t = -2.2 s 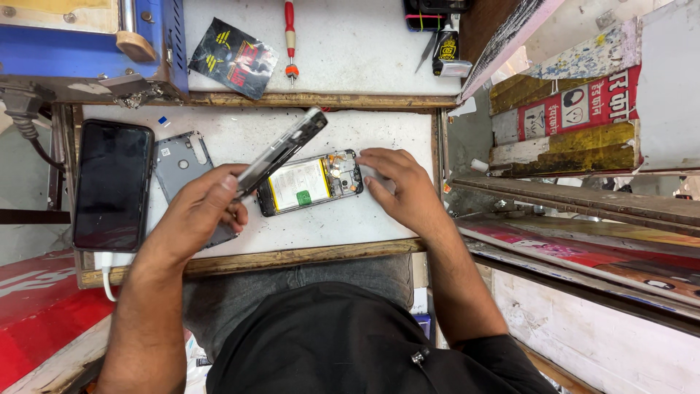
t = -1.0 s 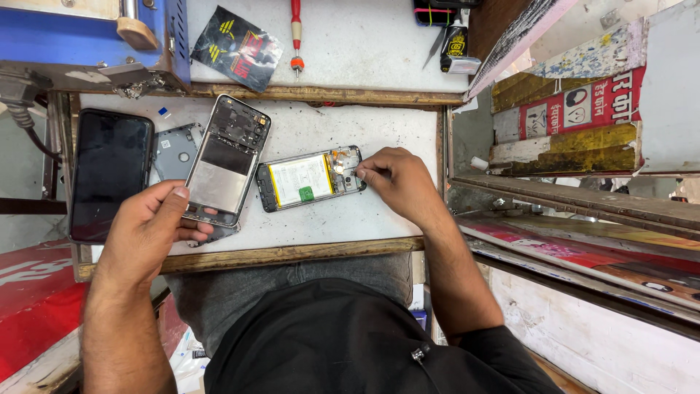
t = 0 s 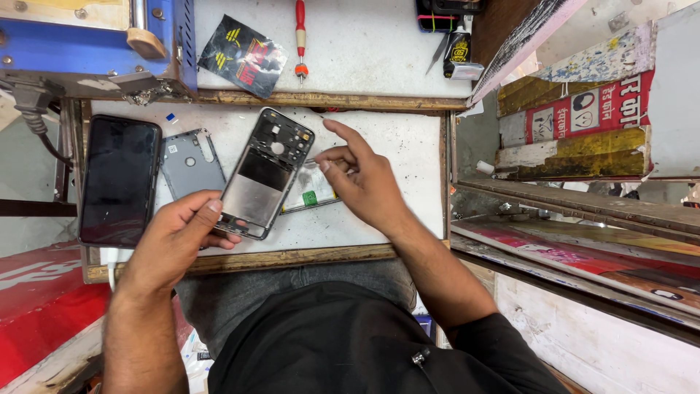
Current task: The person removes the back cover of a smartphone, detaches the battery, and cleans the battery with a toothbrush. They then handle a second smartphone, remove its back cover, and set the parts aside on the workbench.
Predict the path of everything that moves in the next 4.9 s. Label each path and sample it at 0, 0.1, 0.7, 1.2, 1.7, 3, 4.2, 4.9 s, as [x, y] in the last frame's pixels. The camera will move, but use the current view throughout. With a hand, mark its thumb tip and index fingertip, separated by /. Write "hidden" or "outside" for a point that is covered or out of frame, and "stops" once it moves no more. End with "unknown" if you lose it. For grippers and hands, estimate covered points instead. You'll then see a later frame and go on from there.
phone rear housing frame: [266, 173] [271, 174] [290, 183] [205, 186] [225, 161] [217, 167] stops
phone body with screen: [308, 188] [308, 188] [308, 188] [307, 185] [315, 183] [323, 165] [218, 207] [250, 199]
yellow-edged phone battery: [307, 188] [307, 188] [307, 188] [307, 188] [307, 188] [324, 174] hidden hidden
left hand: [216, 202]/[239, 208] [222, 204]/[245, 208] [246, 208]/[264, 210] [185, 230]/[179, 215] [256, 211]/[223, 158] [314, 216]/[291, 176] [193, 227]/[216, 203] [270, 243]/[248, 206]
right hand: [326, 166]/[329, 124] [322, 161]/[326, 118] [332, 159]/[330, 142] [335, 210]/[318, 152] [340, 203]/[328, 157] [365, 143]/[356, 119] [279, 202]/[260, 171] [296, 173]/[274, 146]

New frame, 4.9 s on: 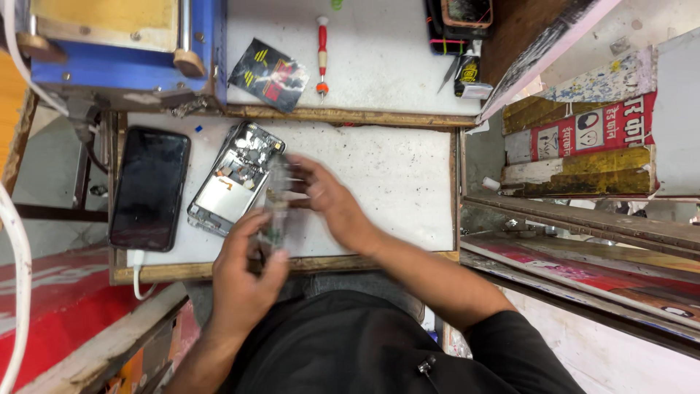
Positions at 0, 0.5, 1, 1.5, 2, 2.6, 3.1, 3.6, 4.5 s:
phone body with screen: [276, 206] [330, 183] [321, 186] [318, 186] [316, 183] [325, 175] [346, 191] [347, 196] [366, 196]
yellow-edged phone battery: hidden [321, 188] [315, 190] [313, 189] [315, 184] [318, 179] [341, 193] [341, 201] [206, 165]
left hand: [283, 252]/[264, 215] [317, 222]/[317, 193] [319, 224]/[313, 205] [320, 214]/[314, 207] [327, 214]/[317, 213] [326, 203]/[311, 211] [344, 215]/[330, 224] [323, 212]/[327, 224] [223, 187]/[211, 195]
right hand: [311, 184]/[290, 159] [379, 148]/[361, 134] [360, 176]/[341, 159] [346, 181]/[334, 162] [346, 179]/[333, 156] [352, 164]/[351, 132] [351, 173]/[348, 141] [352, 169]/[339, 153] [407, 143]/[349, 133]

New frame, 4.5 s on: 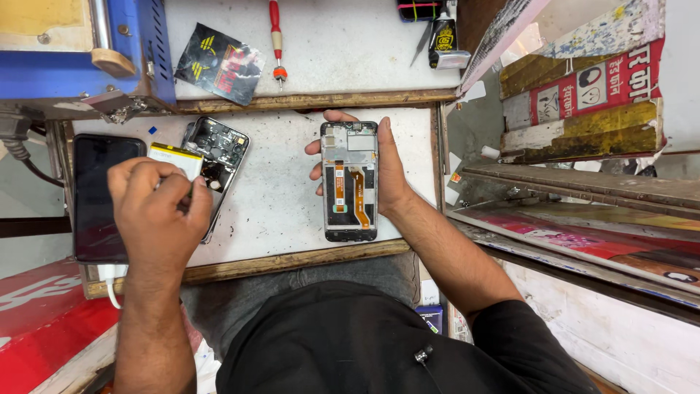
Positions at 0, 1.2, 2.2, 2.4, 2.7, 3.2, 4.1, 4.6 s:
phone rear housing frame: [219, 159] [219, 159] [219, 159] [219, 159] [219, 159] [219, 159] [206, 157] [190, 177]
phone body with screen: [350, 181] [356, 168] [135, 49] outside stops
yellow-edged phone battery: [175, 164] [193, 178] [193, 178] [193, 178] [193, 178] [200, 165] [309, 168] [318, 205]
left hand: [200, 184]/[187, 194] [319, 216]/[315, 209] [176, 135]/[146, 90] [56, 29]/outside [110, 101]/[83, 69] [217, 179]/[174, 124] [226, 196]/[187, 157] [301, 189]/[300, 165]
right hand: [389, 120]/[327, 115] [392, 111]/[343, 103] [378, 124]/[357, 88] [376, 120]/[353, 85] [365, 129]/[348, 128] [328, 174]/[324, 186] [324, 160]/[314, 136] [315, 187]/[308, 178]

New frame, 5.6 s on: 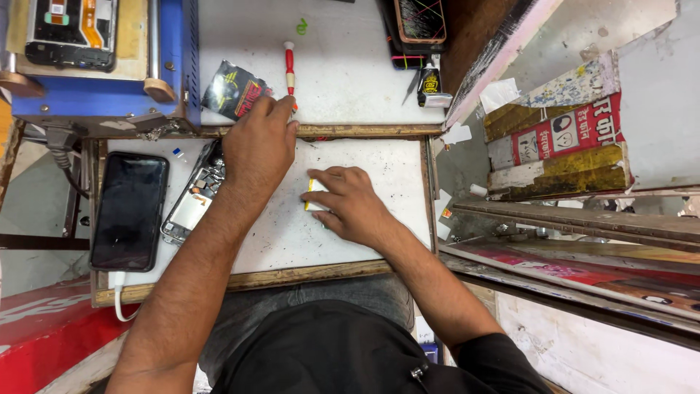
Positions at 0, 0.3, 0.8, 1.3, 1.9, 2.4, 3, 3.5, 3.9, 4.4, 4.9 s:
yellow-edged phone battery: [319, 195] [333, 195] stops
pink-edged phone with rubber bands: [420, 20] [420, 20] [420, 20] [401, 0] outside outside outside outside [389, 1] stops
left hand: [297, 125]/[289, 100] [308, 159]/[304, 140] [297, 218]/[297, 208] [299, 217]/[299, 208] [299, 213]/[299, 204] [298, 213]/[298, 204] [299, 213]/[298, 204] [306, 161]/[312, 132] [310, 165]/[310, 134] [309, 166]/[312, 138] [318, 146]/[317, 140]
right hand: [316, 218]/[303, 197] [335, 183]/[332, 156] [424, 59]/[447, 20] [432, 58]/[446, 33] [416, 70]/[428, 36] [430, 57]/outside [421, 45]/outside [428, 30]/outside [424, 25]/outside [422, 47]/outside [427, 42]/outside

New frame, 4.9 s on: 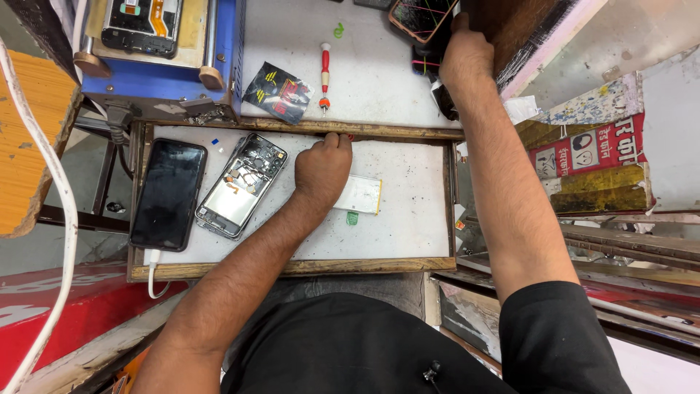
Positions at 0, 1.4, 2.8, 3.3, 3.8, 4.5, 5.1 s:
yellow-edged phone battery: [360, 194] [360, 194] [350, 197] [355, 201] [352, 198] [353, 202] [353, 207]
white toothbrush: hidden [472, 42] [287, 249] [283, 210] [309, 197] [316, 191] [323, 193]
left hand: [341, 148]/[340, 142] [185, 196]/[185, 186] [272, 252]/[296, 237] [294, 222]/[287, 222] [304, 210]/[297, 209] [307, 206]/[303, 201] [312, 205]/[308, 203]
right hand: [453, 55]/[463, 4] [477, 75]/[476, 70] [351, 220]/[351, 178] [348, 197]/[331, 175] [346, 192]/[330, 178] [346, 195]/[332, 185] [344, 199]/[332, 190]

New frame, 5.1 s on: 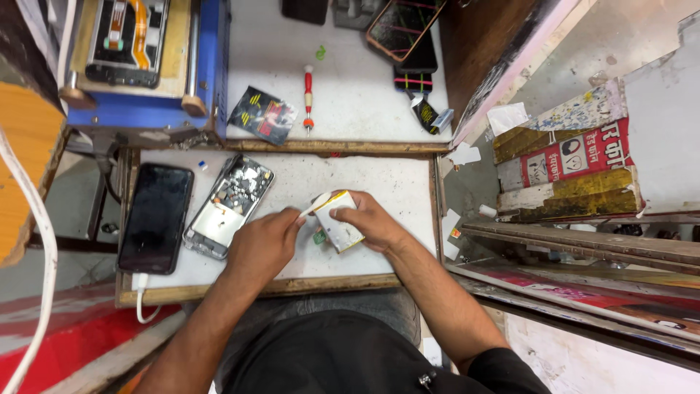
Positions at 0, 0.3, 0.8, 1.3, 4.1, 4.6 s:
yellow-edged phone battery: [341, 221] [337, 220] [336, 221] [334, 224] [325, 234] [324, 233]
white toothbrush: [312, 208] [313, 204] [302, 209] [296, 210] [282, 63] [282, 63]
left hand: [301, 221]/[297, 219] [301, 220]/[296, 217] [292, 223]/[287, 225] [288, 224]/[282, 225] [308, 235]/[312, 226] [308, 234]/[311, 227]

